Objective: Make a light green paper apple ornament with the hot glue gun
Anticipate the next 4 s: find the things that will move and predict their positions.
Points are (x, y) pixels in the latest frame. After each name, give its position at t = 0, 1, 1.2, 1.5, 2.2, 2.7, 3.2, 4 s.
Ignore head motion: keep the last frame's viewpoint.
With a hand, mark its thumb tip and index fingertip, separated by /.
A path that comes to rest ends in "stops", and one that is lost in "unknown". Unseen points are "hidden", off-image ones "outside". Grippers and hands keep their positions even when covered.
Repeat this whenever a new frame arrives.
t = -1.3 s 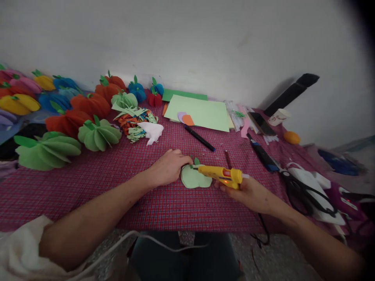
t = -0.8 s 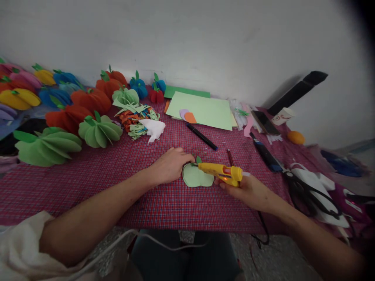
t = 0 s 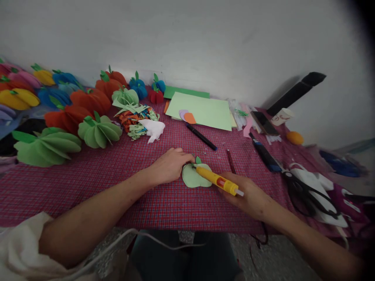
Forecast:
yellow hot glue gun: (220, 181) (225, 179) (221, 176) (224, 177) (242, 175) (231, 170) (226, 171) (222, 170)
left hand: (185, 163)/(194, 164) (184, 163)/(195, 161) (184, 162)/(195, 161) (184, 163)/(195, 161) (181, 162)/(196, 161) (183, 175)/(187, 176) (183, 180)/(188, 180) (183, 180)/(188, 179)
right hand: (223, 192)/(217, 186) (225, 188)/(222, 187) (222, 185)/(219, 184) (224, 187)/(223, 187) (238, 189)/(233, 186) (227, 182)/(220, 179) (223, 184)/(218, 181) (220, 182)/(218, 184)

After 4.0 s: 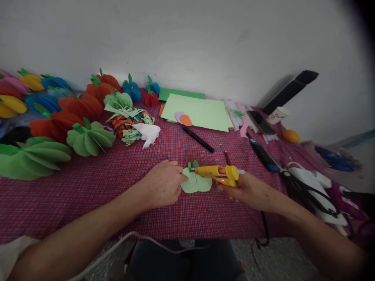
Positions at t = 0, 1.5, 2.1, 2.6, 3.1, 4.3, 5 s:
yellow hot glue gun: (220, 174) (223, 174) (219, 168) (220, 169) (222, 169) (211, 171) (212, 181)
left hand: (180, 186)/(186, 185) (179, 186)/(184, 186) (179, 186)/(185, 185) (182, 185)/(182, 187) (181, 181)/(178, 184) (181, 181)/(176, 180) (182, 181)/(175, 180)
right hand: (219, 187)/(216, 188) (222, 187)/(221, 190) (217, 182)/(216, 183) (221, 183)/(220, 184) (222, 182)/(218, 182) (211, 184)/(211, 186) (212, 194)/(215, 198)

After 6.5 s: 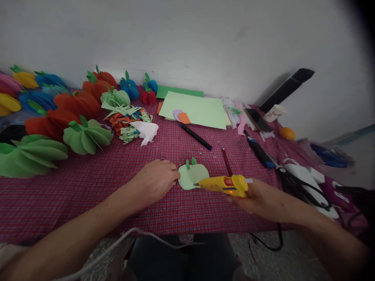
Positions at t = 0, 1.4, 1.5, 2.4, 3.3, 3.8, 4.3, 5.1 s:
yellow hot glue gun: (227, 185) (228, 186) (228, 186) (216, 184) (209, 174) (208, 171) (209, 171) (217, 167)
left hand: (176, 180)/(177, 183) (172, 192)/(182, 188) stops

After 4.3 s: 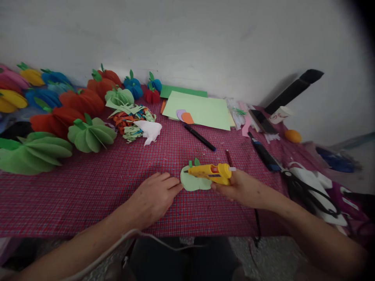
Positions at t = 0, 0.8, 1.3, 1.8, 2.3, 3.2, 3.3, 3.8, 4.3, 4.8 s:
yellow hot glue gun: (213, 173) (221, 169) (222, 169) (224, 170) (227, 170) (214, 170) (213, 172) (215, 184) (225, 189) (260, 188)
right hand: (212, 186)/(214, 189) (218, 182)/(221, 186) (219, 181)/(222, 186) (221, 181)/(224, 186) (223, 182)/(230, 189) (213, 184)/(215, 186) (212, 186)/(214, 188) (217, 199)/(215, 199) (228, 203)/(226, 206) (255, 207)/(247, 201)

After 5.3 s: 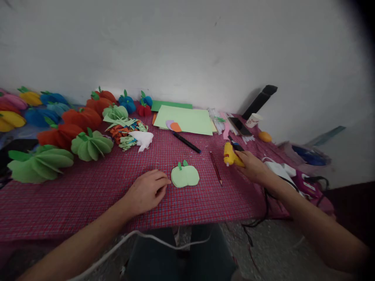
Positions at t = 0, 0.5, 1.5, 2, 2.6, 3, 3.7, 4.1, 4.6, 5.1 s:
left hand: (165, 185)/(172, 185) (168, 185)/(170, 184) (169, 186)/(175, 183) (168, 184)/(171, 169) (167, 175)/(168, 160) (175, 164)/(177, 156) (177, 162)/(183, 159) (178, 157)/(180, 158) (178, 158)/(176, 159) (178, 161)/(175, 167)
right hand: (235, 165)/(232, 153) (227, 164)/(223, 156) (198, 168)/(197, 161) (198, 169)/(197, 161) (193, 167)/(191, 158) (188, 165)/(186, 164) (192, 172)/(184, 171) (188, 176)/(178, 172) (186, 180)/(176, 176) (184, 181)/(174, 176)

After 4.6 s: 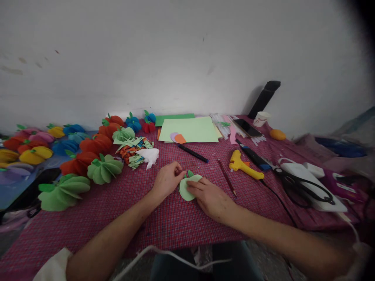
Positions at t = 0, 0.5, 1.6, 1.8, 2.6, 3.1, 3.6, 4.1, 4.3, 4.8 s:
left hand: (185, 172)/(183, 173) (186, 175)/(184, 181) (182, 194)/(187, 193) (181, 194)/(188, 193) (181, 198)/(189, 193) (170, 192)/(181, 186) (180, 196)/(188, 194) (177, 194)/(185, 192) (168, 181)/(167, 184) (187, 192)/(178, 177)
right hand: (196, 195)/(185, 191) (193, 195)/(184, 191) (196, 192)/(187, 190) (198, 195)/(186, 191) (203, 202)/(191, 197) (198, 203)/(188, 200) (199, 198)/(187, 196) (204, 188)/(191, 186) (208, 174)/(204, 167) (194, 175)/(198, 176)

